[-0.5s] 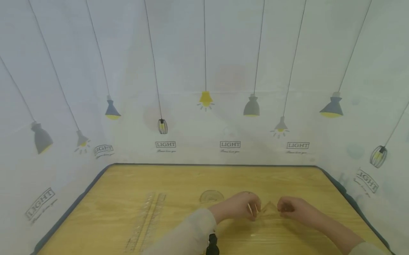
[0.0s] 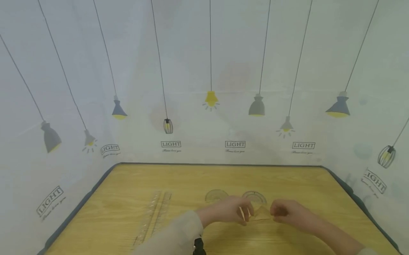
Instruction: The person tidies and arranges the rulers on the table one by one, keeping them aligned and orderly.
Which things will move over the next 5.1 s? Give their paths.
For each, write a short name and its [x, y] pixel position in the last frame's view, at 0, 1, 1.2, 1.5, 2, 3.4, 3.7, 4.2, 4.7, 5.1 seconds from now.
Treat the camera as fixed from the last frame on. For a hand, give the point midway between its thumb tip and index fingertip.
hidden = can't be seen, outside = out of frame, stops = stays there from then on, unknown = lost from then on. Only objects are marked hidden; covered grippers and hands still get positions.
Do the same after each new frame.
clear orange-tinted triangle ruler: [262, 215] [230, 226] [227, 231] [224, 237] [223, 244] stops
left hand: [248, 215] [218, 224] [215, 227] [212, 232] [211, 239] [209, 241] [209, 241] [209, 241] [210, 237] [211, 225]
right hand: [269, 213] [237, 224] [234, 228] [231, 233] [230, 239] [231, 242] [231, 242] [231, 242] [231, 241] [228, 230]

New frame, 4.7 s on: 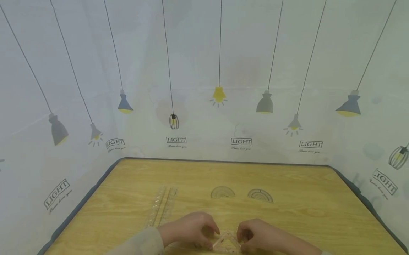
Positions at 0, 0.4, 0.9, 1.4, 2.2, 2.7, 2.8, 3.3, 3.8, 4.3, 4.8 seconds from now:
left hand: [216, 234] [217, 222] [218, 204] [217, 190] [217, 189] [218, 189] [217, 189] [218, 189] [218, 187] [218, 188] [221, 189]
right hand: [238, 238] [235, 228] [232, 210] [230, 198] [228, 188] [227, 187] [227, 188] [227, 188] [226, 187] [227, 188] [229, 189]

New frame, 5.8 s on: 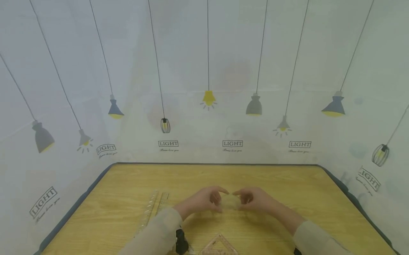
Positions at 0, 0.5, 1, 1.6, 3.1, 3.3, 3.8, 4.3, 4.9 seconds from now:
clear yellowish protractor: [230, 203] [239, 214] [246, 226] [253, 241] [260, 248] stops
left hand: [225, 198] [233, 209] [238, 219] [243, 230] [251, 238] [250, 238] [249, 239] [250, 239] [249, 218]
right hand: [234, 197] [243, 204] [251, 215] [260, 230] [264, 239] [263, 240] [263, 240] [264, 238] [262, 220]

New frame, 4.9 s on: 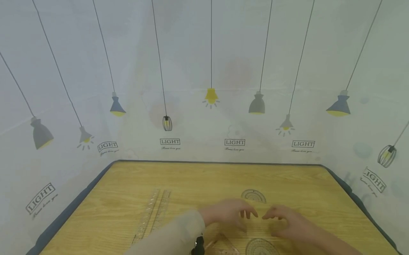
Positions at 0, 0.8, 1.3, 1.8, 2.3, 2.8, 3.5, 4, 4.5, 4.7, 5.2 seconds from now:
clear protractor with dark markings: [254, 196] [254, 196] [254, 196] [253, 196] [254, 197] [254, 197] [254, 199] [254, 201] [257, 206] [261, 210] [271, 218]
left hand: [251, 218] [247, 195] [246, 193] [247, 194] [247, 195] [247, 195] [247, 193] [248, 197] [252, 201] [254, 202] [263, 209]
right hand: [264, 220] [261, 197] [260, 196] [258, 194] [258, 194] [258, 194] [258, 196] [258, 199] [263, 204] [265, 205] [273, 212]

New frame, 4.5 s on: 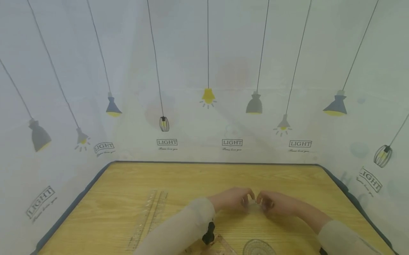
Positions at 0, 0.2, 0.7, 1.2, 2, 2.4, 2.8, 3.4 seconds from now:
clear protractor with dark markings: [254, 207] [258, 210] [267, 219] [277, 227] [291, 244] [293, 247] [292, 248] hidden
left hand: [249, 201] [252, 203] [260, 209] [269, 219] [280, 236] [287, 236] [286, 238] unknown
right hand: [260, 204] [262, 206] [270, 212] [281, 219] [293, 232] [296, 236] [295, 240] unknown

